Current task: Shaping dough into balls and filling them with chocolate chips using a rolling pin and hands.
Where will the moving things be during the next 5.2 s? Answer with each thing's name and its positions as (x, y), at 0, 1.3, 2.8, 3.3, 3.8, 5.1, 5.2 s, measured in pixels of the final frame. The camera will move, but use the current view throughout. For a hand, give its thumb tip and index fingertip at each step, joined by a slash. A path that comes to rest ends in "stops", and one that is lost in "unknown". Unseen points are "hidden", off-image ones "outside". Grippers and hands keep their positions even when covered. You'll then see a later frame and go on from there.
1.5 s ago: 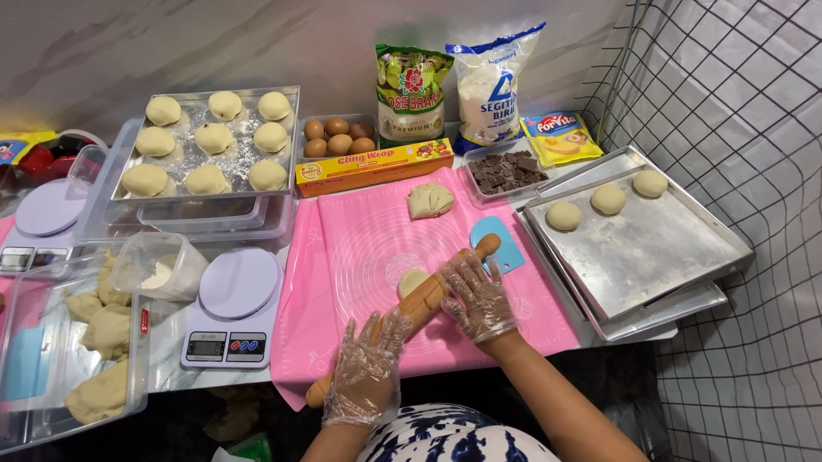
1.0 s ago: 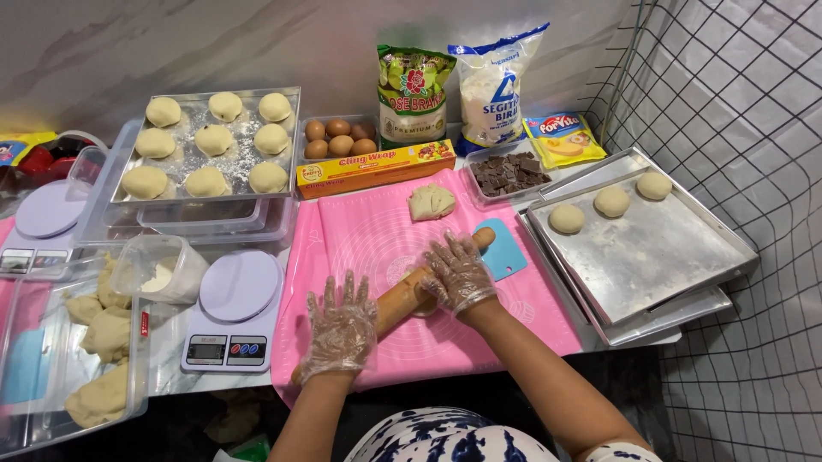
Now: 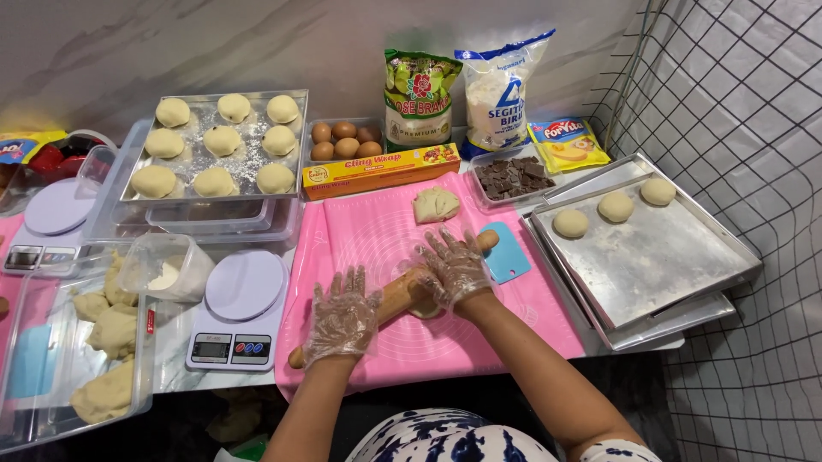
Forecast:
wooden rolling pin: (396, 298) (401, 303) (411, 320) (393, 284) (399, 287) (340, 297) (340, 296)
clear tub of chocolate chunks: (511, 178) (511, 178) (511, 178) (511, 178) (511, 178) (496, 203) (493, 214)
left hand: (380, 297)/(363, 269) (389, 309)/(364, 273) (427, 373)/(402, 321) (379, 286)/(361, 255) (392, 316)/(380, 285) (356, 324)/(321, 291) (357, 324)/(321, 289)
right hand: (416, 282)/(417, 250) (427, 297)/(427, 262) (451, 338)/(452, 293) (406, 272)/(412, 238) (479, 288)/(472, 259) (504, 246)/(500, 227) (515, 249)/(509, 234)

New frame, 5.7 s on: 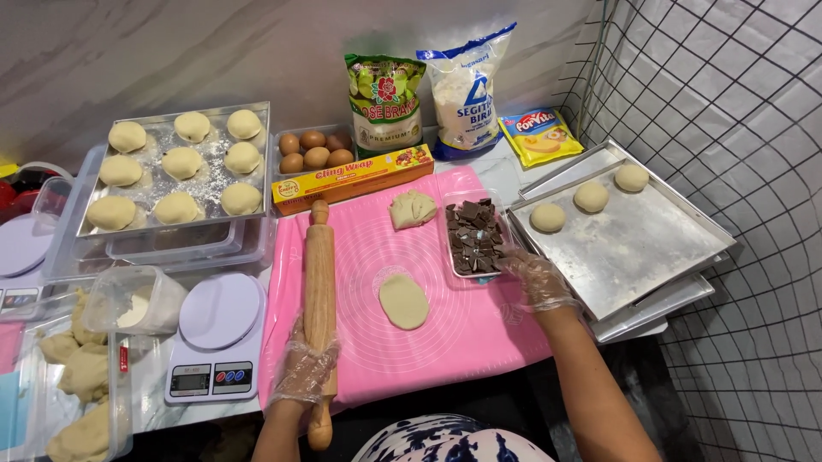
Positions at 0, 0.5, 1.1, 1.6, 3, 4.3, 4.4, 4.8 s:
dark chocolate chunk: hidden hidden hidden hidden (447, 280) (416, 296) stops
right hand: (529, 267)/(507, 243) (487, 253)/(492, 231) (414, 304)/(402, 291) (418, 274)/(419, 279) (431, 283)/(430, 281) (414, 300)/(415, 291) (412, 297)/(424, 298) (489, 249)/(481, 237)

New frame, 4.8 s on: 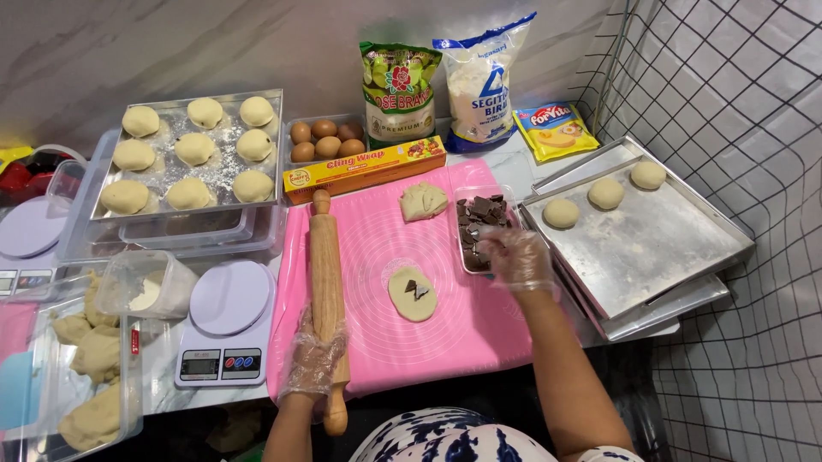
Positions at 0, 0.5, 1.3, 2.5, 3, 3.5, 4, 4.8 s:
right hand: (495, 246)/(487, 233) (509, 244)/(509, 235) (510, 233)/(506, 223) (511, 248)/(499, 235) (487, 262)/(482, 244) (511, 226)/(517, 204) (479, 228)/(498, 219) (410, 287)/(410, 284)

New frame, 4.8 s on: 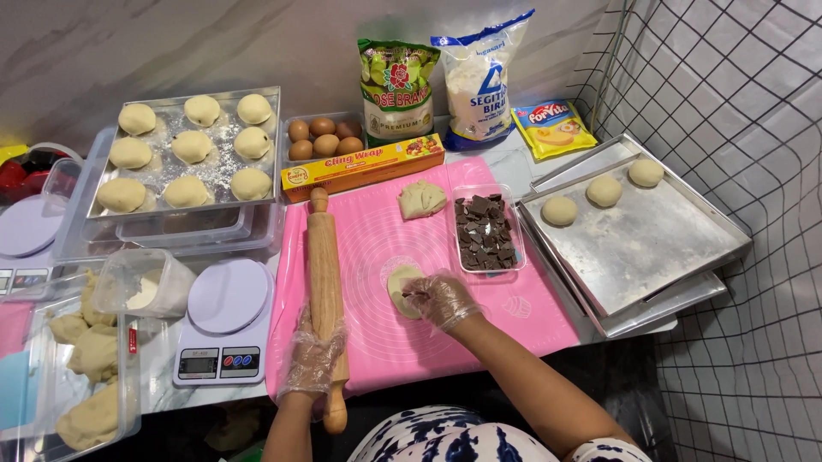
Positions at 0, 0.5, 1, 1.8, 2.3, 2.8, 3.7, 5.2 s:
wooden rolling pin: (326, 298) (326, 299) (327, 298) (326, 298) (326, 300) (307, 305) (300, 298) (300, 298)
left hand: (345, 325)/(305, 299) (344, 325)/(306, 298) (344, 324)/(306, 299) (345, 324)/(307, 297) (343, 326)/(307, 300) (333, 331)/(287, 307) (394, 293)/(382, 268) (400, 292)/(405, 283)
right hand: (409, 285)/(410, 282) (407, 302)/(406, 291) (409, 302)/(407, 297) (406, 296)/(419, 300) (442, 297)/(442, 290) (450, 299)/(450, 290) (409, 271)/(407, 262) (426, 285)/(420, 283)

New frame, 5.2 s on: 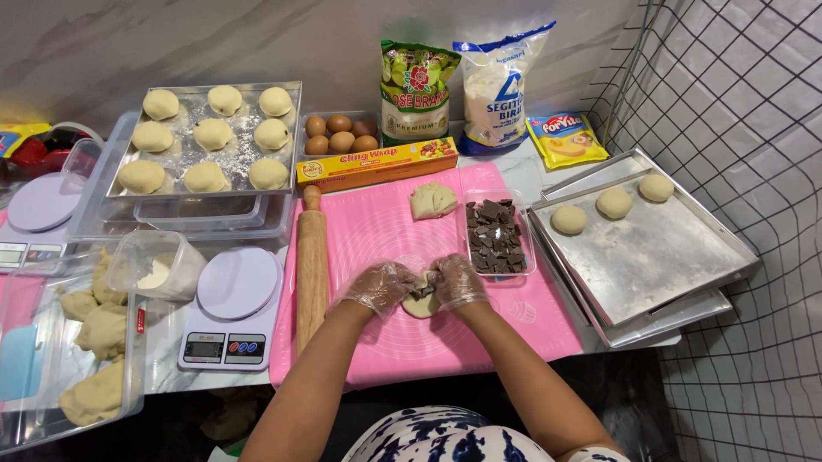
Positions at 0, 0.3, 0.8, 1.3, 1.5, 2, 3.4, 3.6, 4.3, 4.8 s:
left hand: (409, 290)/(414, 283) (411, 289)/(415, 284) (415, 291)/(422, 288) (428, 294)/(424, 288) (429, 291)/(425, 287) (418, 291)/(419, 289) (417, 301)/(414, 294) (416, 295)/(415, 288) (413, 293)/(408, 299) (412, 294)/(412, 291)
right hand: (434, 285)/(428, 284) (426, 283)/(423, 278) (444, 290)/(434, 287) (434, 290)/(433, 296) (432, 288)/(430, 292) (412, 308)/(417, 300) (421, 291)/(424, 285) (429, 298)/(431, 287) (416, 283)/(421, 273) (411, 304)/(410, 305)

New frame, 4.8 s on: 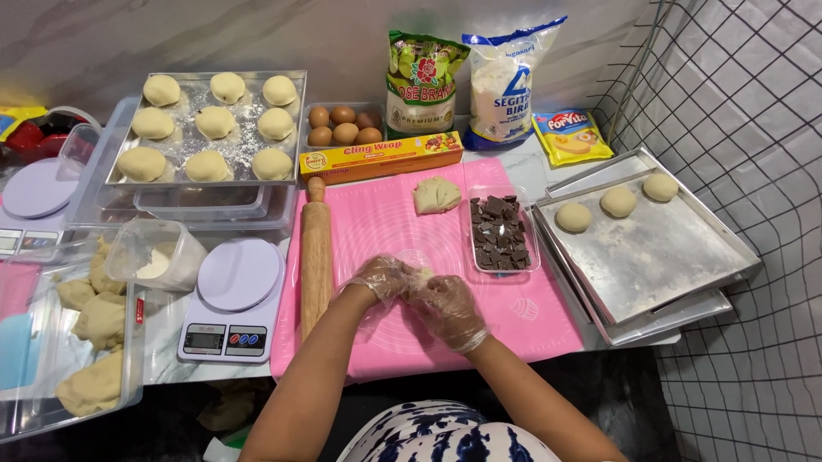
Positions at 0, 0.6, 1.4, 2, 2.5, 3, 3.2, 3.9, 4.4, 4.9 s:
piece of pale dough: (420, 281) (418, 282) (414, 283) (413, 282) (422, 281) (421, 279) (418, 278) (444, 278) (439, 280) (424, 275)
left hand: (415, 290)/(414, 287) (420, 292)/(419, 288) (407, 303)/(407, 278) (420, 299)/(425, 280) (421, 288)/(424, 278) (408, 259)/(406, 259) (373, 227)/(382, 236) (385, 254)/(379, 285) (409, 274)/(407, 257) (427, 298)/(430, 255)
right hand: (413, 300)/(412, 301) (410, 296)/(413, 295) (421, 279)/(418, 272) (422, 278)/(425, 267) (430, 281)/(428, 270) (442, 259)/(437, 248) (409, 282)/(419, 259) (469, 248)/(433, 254) (457, 256)/(442, 262) (438, 259)/(425, 237)

